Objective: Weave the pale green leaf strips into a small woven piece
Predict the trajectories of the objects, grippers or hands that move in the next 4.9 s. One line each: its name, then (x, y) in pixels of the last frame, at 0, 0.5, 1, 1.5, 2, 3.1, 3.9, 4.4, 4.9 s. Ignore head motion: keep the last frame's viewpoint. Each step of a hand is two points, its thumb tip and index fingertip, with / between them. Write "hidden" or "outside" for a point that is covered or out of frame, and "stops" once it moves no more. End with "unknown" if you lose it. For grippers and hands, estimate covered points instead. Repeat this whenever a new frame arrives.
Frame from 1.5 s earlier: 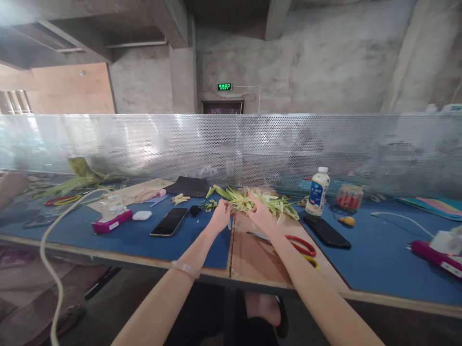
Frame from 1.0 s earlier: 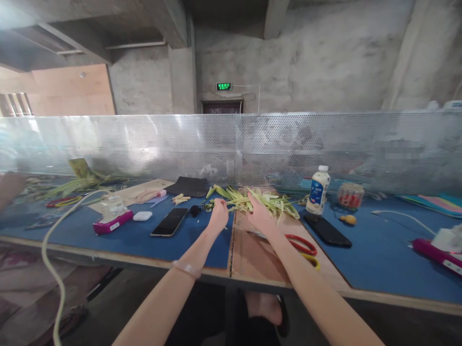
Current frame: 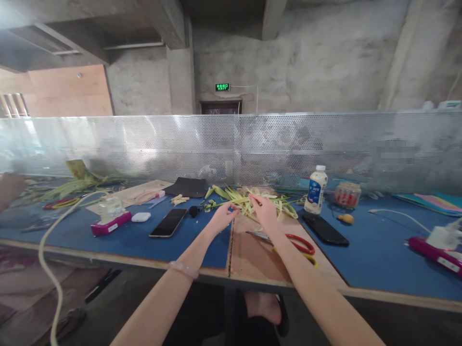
left hand: (239, 211)/(238, 212) (245, 216)/(248, 215) (240, 208)/(241, 210) (235, 203)/(234, 207) (227, 203)/(228, 206) (237, 205)/(233, 205) (233, 204)/(233, 208) (234, 205)/(235, 209) (239, 208)/(239, 211)
right hand: (253, 198)/(249, 196) (254, 197)/(250, 194) (254, 196)/(255, 189) (242, 206)/(239, 204) (245, 206)/(239, 202) (242, 207)/(236, 200) (243, 207)/(238, 199) (242, 208)/(237, 202) (246, 204)/(241, 202)

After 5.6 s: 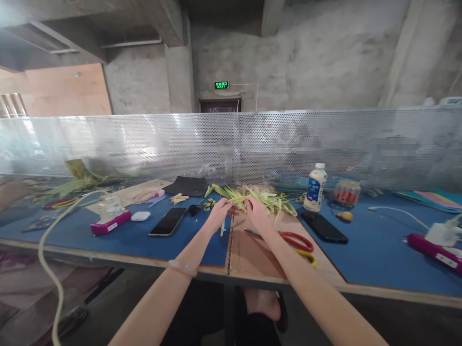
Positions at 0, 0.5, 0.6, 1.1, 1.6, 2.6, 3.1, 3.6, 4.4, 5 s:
left hand: (233, 203)/(232, 206) (227, 200)/(228, 202) (226, 199)/(228, 202) (233, 199)/(232, 203) (234, 200)/(233, 203) (236, 203)/(233, 205) (234, 202)/(231, 205) (236, 203)/(233, 204) (231, 201)/(226, 194) (231, 202)/(234, 201)
right hand: (247, 200)/(241, 199) (244, 202)/(239, 201) (244, 202)/(239, 201) (246, 202)/(242, 201) (245, 202)/(241, 200) (244, 202)/(242, 194) (244, 203)/(241, 196) (242, 205)/(237, 203) (245, 202)/(244, 199) (238, 208)/(237, 206)

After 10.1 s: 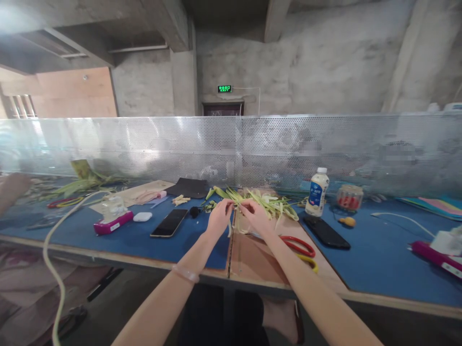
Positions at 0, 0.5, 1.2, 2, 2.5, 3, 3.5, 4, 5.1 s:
left hand: (232, 206)/(235, 204) (234, 206)/(235, 203) (239, 209)/(237, 210) (240, 208)/(240, 211) (241, 209)/(239, 212) (240, 209)/(237, 213) (238, 207)/(237, 210) (239, 207)/(240, 210) (234, 204)/(230, 207)
right hand: (241, 206)/(240, 208) (238, 208)/(240, 213) (244, 205)/(243, 208) (245, 205)/(239, 202) (246, 204)/(242, 203) (245, 205)/(244, 205) (240, 211)/(240, 212) stops

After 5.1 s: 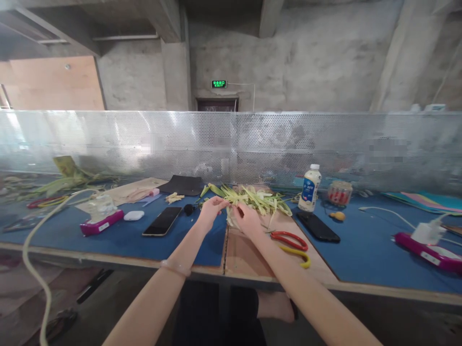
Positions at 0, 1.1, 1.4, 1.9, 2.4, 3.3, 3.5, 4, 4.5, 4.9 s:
left hand: (229, 201)/(225, 204) (231, 204)/(229, 204) (233, 205)/(232, 204) (232, 206)/(232, 206) (232, 205)/(232, 205) (234, 205)/(235, 205) (231, 203)/(232, 204) (230, 203)/(231, 204) (231, 205)/(229, 209) (232, 205)/(231, 205)
right hand: (234, 208)/(233, 212) (234, 209)/(230, 209) (235, 208)/(230, 210) (242, 204)/(240, 203) (241, 203)/(237, 200) (237, 208)/(236, 210) (237, 208)/(236, 199) (225, 217)/(230, 197) (228, 211)/(228, 208) (233, 206)/(232, 206)

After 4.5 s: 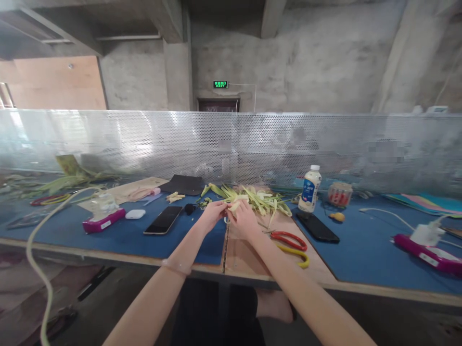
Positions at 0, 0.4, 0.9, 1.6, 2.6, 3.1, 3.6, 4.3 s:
right hand: (229, 210)/(229, 208) (234, 205)/(233, 206) (238, 202)/(238, 207) stops

